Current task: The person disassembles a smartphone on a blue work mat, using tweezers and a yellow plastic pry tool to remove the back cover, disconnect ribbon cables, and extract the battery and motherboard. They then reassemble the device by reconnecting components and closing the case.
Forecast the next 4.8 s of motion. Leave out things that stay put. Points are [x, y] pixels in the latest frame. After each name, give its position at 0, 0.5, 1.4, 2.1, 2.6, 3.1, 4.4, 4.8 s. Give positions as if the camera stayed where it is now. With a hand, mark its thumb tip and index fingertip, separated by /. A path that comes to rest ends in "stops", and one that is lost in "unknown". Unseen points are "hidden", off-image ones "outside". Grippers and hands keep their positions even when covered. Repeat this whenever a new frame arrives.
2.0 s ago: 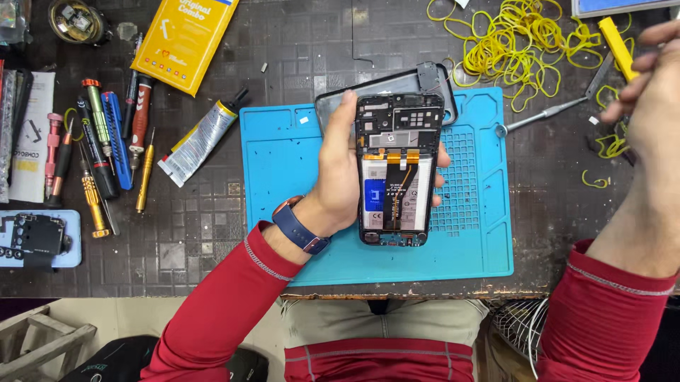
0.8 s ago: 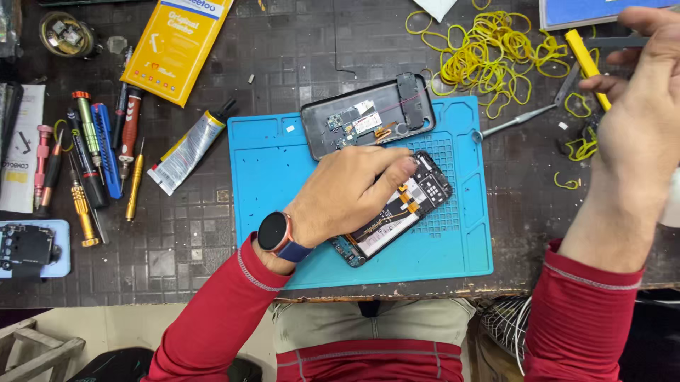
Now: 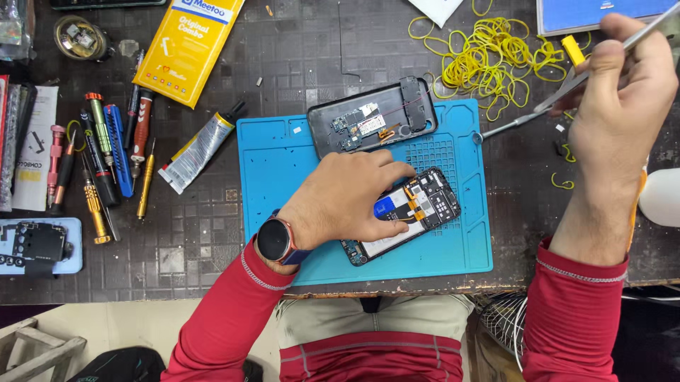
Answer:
metal tweezers: [609, 55] [600, 62] [547, 127] [459, 223] [461, 224] [455, 217] [448, 216] [446, 212]
left hand: [406, 228]/[409, 174] [406, 257]/[404, 172] [404, 259]/[400, 183] [406, 254]/[401, 182] [406, 253]/[401, 183] [405, 251]/[401, 184] [400, 251]/[404, 185] [399, 253]/[401, 186]
right hand: [610, 48]/[609, 35] [612, 73]/[615, 43] [526, 134]/[526, 105] [440, 214]/[453, 206] [443, 211]/[457, 212] [440, 207]/[451, 208] stops

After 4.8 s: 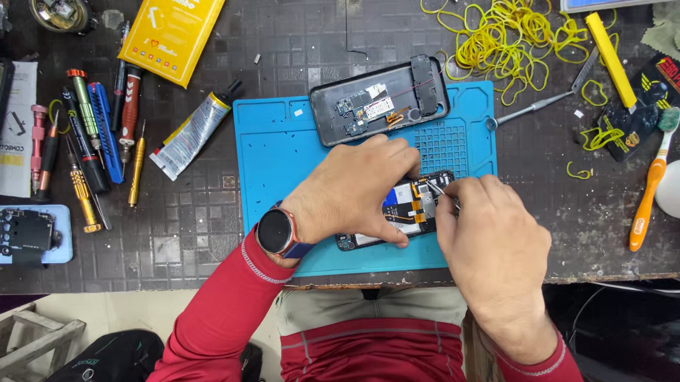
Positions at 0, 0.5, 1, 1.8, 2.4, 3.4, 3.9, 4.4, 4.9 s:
metal tweezers: [453, 204] [443, 188] [455, 205] [440, 188] [452, 202] [439, 186] [462, 194] [459, 185] [461, 185]
right hand: [442, 198]/[453, 199] [446, 188]/[461, 196] [442, 197]/[455, 196] [443, 192]/[460, 198] [438, 196]/[453, 197] [442, 193]/[453, 192] [445, 191]/[451, 183] [445, 186]/[451, 179] [446, 185]/[455, 177]

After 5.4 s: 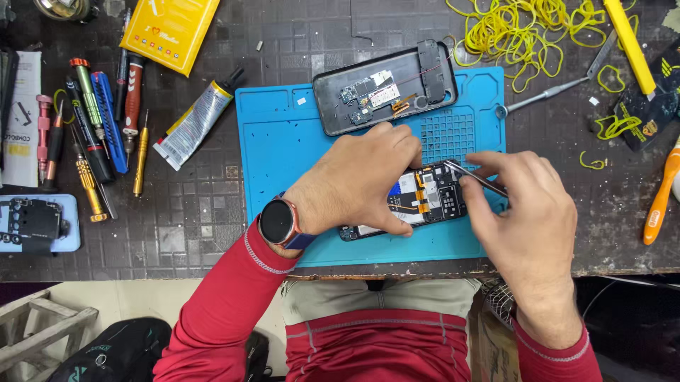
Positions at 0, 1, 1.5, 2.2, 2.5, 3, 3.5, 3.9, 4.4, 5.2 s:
metal tweezers: [495, 188] [458, 181] [468, 185] [474, 176] [467, 179] [469, 171] [474, 168] stops
right hand: [469, 183]/[477, 167] [444, 182]/[455, 181] [445, 179]/[454, 174] [445, 175]/[451, 167] [442, 179]/[451, 175] [451, 182]/[444, 168] [449, 177]/[444, 165] [447, 175]/[443, 165] [450, 177]/[446, 166] [451, 173]/[448, 163]

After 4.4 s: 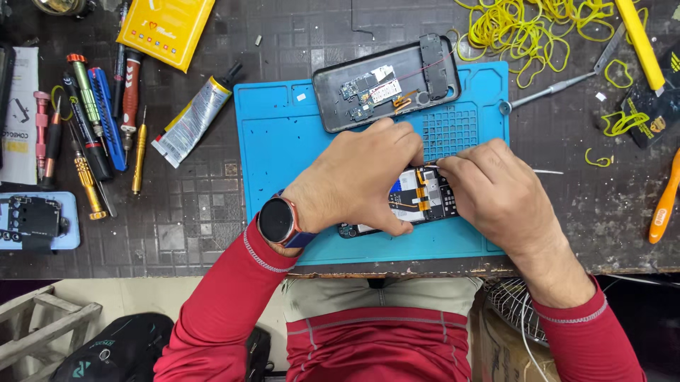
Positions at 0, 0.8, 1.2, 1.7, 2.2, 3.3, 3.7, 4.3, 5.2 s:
left hand: [406, 227]/[409, 167] [405, 226]/[407, 164] [405, 227]/[407, 164] [405, 224]/[408, 164] [408, 228]/[407, 165] [428, 173]/[415, 166] [412, 172]/[414, 162] [400, 172]/[415, 159] [422, 168]/[417, 161]
right hand: [451, 175]/[447, 164] [453, 171]/[450, 161] [452, 169]/[449, 159] [455, 169]/[451, 157] [456, 166]/[458, 155] [460, 167]/[461, 153] [460, 168]/[456, 154] [456, 169]/[444, 157] [453, 166]/[447, 153]

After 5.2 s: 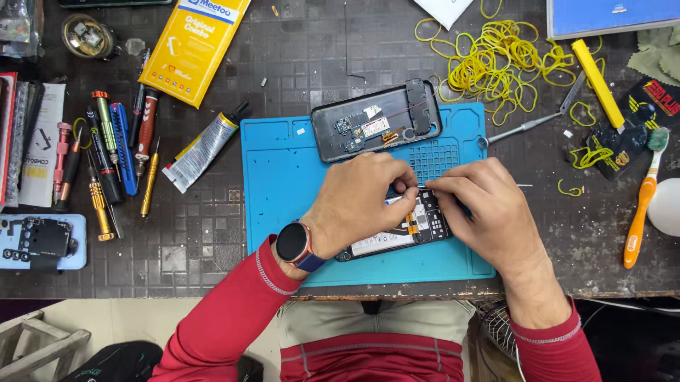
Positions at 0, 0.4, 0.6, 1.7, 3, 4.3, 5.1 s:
opened smartphone with exposed battery: [399, 226] [401, 241] [401, 239] [396, 237] stops
metal tweezers: [467, 187] [466, 201] [469, 198] [486, 185] [476, 196] [490, 197] [554, 163]
left hand: [413, 195]/[408, 189] [418, 207]/[412, 202] [418, 208]/[411, 203] [413, 206]/[406, 201] [416, 210]/[408, 203] [414, 242]/[417, 213] [396, 252]/[411, 231]
right hand: [440, 194]/[434, 182] [449, 207]/[447, 190] [453, 205]/[452, 188] [470, 186]/[471, 173] [447, 208]/[450, 191] [471, 194]/[471, 192] [607, 180]/[594, 171]

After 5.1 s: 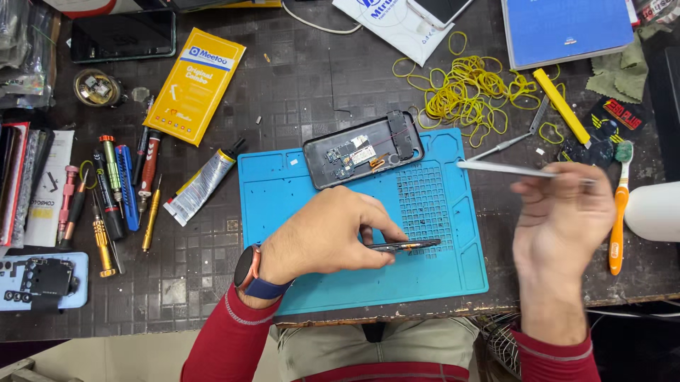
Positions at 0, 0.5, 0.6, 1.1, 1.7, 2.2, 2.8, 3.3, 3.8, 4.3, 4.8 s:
metal tweezers: [526, 172] [569, 161] [541, 178] [499, 242] [499, 241] [494, 241] [491, 221] [491, 222] [481, 237] [474, 234] [475, 241]
right hand: [574, 182]/[563, 176] [550, 196]/[552, 179] [522, 210]/[531, 189] [454, 248]/[461, 236] [452, 246]/[459, 238] [452, 245]/[459, 237] [442, 239]/[446, 228] [451, 237]/[453, 228] [447, 246]/[450, 238] [441, 242]/[439, 236] [437, 250]/[448, 248]

